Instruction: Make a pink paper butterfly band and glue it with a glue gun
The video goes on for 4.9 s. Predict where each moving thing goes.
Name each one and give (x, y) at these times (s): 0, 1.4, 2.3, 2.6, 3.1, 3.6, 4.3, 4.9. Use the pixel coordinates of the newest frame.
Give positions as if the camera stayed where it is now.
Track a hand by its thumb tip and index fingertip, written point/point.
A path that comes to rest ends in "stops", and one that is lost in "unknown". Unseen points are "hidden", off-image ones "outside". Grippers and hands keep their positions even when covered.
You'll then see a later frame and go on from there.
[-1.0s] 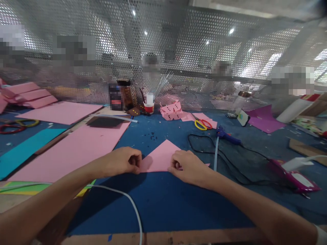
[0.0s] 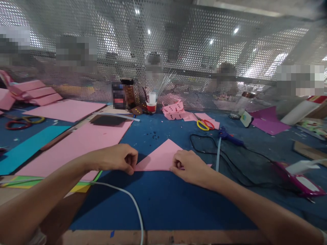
left hand: (134, 173)/(133, 170) (161, 166)/(153, 167) (163, 166)/(157, 167) (163, 166)/(157, 167) (159, 165)/(156, 167) stops

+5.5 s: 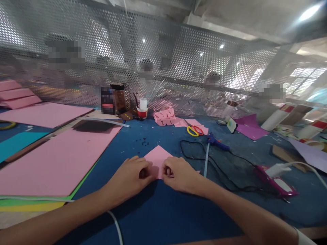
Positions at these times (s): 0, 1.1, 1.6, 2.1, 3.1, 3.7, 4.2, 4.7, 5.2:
left hand: (154, 175)/(147, 177) (157, 173)/(155, 177) (158, 174)/(155, 177) (160, 176)/(158, 177) (162, 173)/(160, 176) (161, 174)/(162, 177) (160, 175)/(165, 179) (160, 175)/(165, 179) (162, 175)/(165, 179)
right hand: (167, 176)/(166, 175) (168, 176)/(166, 174) (171, 176)/(167, 175) (172, 174)/(169, 174) (172, 175)/(171, 176) (170, 175)/(171, 174) (173, 176)/(172, 174) (180, 174)/(178, 175) (188, 173)/(185, 175)

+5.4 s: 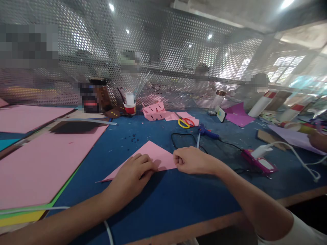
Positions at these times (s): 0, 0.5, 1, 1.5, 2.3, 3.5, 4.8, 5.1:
left hand: (153, 169)/(157, 172) (154, 169)/(159, 170) (153, 169)/(157, 171) (153, 169)/(156, 172) (153, 169)/(157, 172) (147, 170)/(151, 171) (131, 174)/(133, 173) (126, 175)/(128, 174)
right hand: (182, 164)/(179, 166) (186, 164)/(182, 166) (189, 164)/(185, 165) (192, 164)/(187, 165) (195, 164)/(189, 164) (162, 168)/(162, 167) stops

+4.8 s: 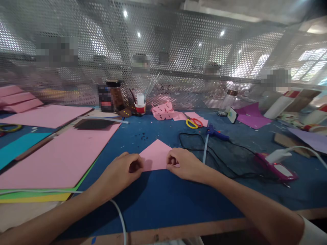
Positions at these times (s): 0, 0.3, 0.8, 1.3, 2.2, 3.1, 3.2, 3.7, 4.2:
left hand: (140, 169)/(142, 168) (136, 169)/(138, 169) (136, 169)/(133, 171) (134, 168)/(130, 172) (127, 169)/(131, 169) (110, 174)/(130, 168) (108, 174)/(130, 168) (132, 167)/(136, 166) (143, 170)/(143, 172)

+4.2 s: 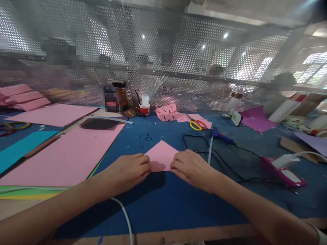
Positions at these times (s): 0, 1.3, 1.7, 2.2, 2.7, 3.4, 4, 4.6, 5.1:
left hand: (148, 171)/(148, 173) (150, 168)/(147, 172) (149, 168)/(145, 170) (147, 167)/(143, 169) (137, 170)/(137, 171) (133, 169)/(134, 172) (134, 169)/(132, 170) (134, 170)/(133, 170) (148, 172)/(147, 171)
right hand: (173, 170)/(174, 170) (172, 170)/(173, 170) (172, 167)/(176, 168) (176, 167)/(179, 168) (181, 168)/(182, 168) (186, 167)/(188, 168) (190, 167)/(190, 166) (195, 167)/(196, 168) (196, 167)/(197, 168)

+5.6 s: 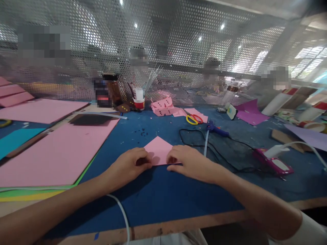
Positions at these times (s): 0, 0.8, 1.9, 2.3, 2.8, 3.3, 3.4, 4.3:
left hand: (153, 163)/(150, 166) (153, 163)/(150, 165) (152, 171)/(163, 167) (152, 172)/(163, 167) (152, 171)/(164, 165) stops
right hand: (170, 168)/(171, 164) (167, 163)/(167, 162) (171, 163)/(168, 162) (175, 161)/(172, 162) (182, 160)/(179, 161) (186, 159)/(184, 159) (186, 159)/(185, 158) (188, 162)/(190, 161)

